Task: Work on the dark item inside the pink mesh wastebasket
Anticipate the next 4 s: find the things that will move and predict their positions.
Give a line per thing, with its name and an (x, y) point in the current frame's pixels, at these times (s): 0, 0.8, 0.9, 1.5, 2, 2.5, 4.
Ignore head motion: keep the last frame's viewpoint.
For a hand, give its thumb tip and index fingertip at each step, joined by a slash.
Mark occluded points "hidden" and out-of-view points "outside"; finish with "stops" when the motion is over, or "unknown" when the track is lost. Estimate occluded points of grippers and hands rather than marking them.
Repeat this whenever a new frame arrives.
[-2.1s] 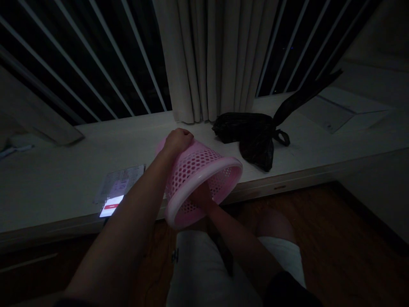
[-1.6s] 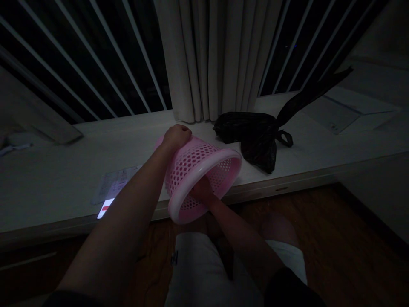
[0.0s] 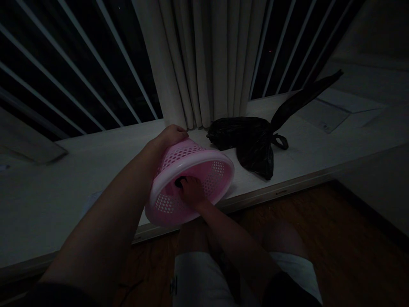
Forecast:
left hand: (186, 135)/(188, 139) (189, 133)/(189, 136) (189, 133)/(190, 136) (188, 133)/(189, 136) (187, 133)/(189, 135) (188, 133)/(190, 135) (200, 168)/(217, 153)

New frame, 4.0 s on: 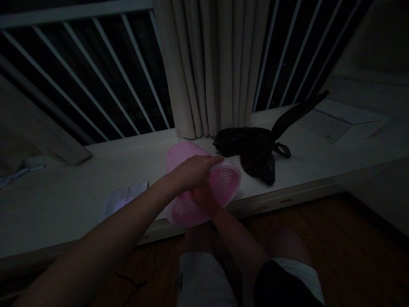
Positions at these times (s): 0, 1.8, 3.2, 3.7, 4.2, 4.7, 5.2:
pink mesh wastebasket: (201, 182) (204, 184) (216, 181) (225, 180) (235, 180) (241, 183) (241, 183)
left hand: (206, 170)/(221, 158) (153, 227)/(159, 231) (221, 229)/(222, 233) (222, 235)/(222, 232) (213, 228)/(210, 219) (215, 218)/(213, 216) (218, 216)/(218, 222)
right hand: (189, 189)/(188, 182) (194, 196)/(194, 188) (199, 193)/(199, 188) unknown

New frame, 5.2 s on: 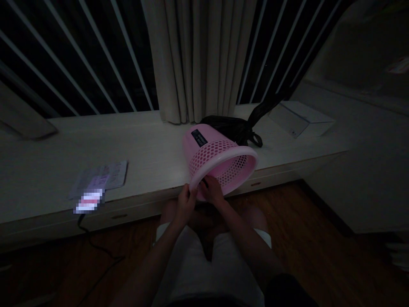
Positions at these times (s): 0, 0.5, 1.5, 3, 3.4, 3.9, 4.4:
pink mesh wastebasket: (217, 160) (213, 159) (214, 158) (204, 164) (198, 164) stops
small dark cloth: (204, 182) (202, 182) (202, 178) (203, 172) (200, 171) (196, 181) (200, 180)
left hand: (195, 187)/(195, 192) (199, 184)/(197, 188) (199, 170)/(193, 179) (198, 154)/(190, 157) (203, 160)/(191, 162) (197, 164)/(186, 165) (200, 164)/(187, 165)
right hand: (201, 182)/(200, 178) (200, 181)/(197, 180) (204, 180)/(205, 180) (209, 171)/(209, 172) (205, 165)/(203, 163) (198, 183)/(193, 180) (203, 170)/(199, 169)

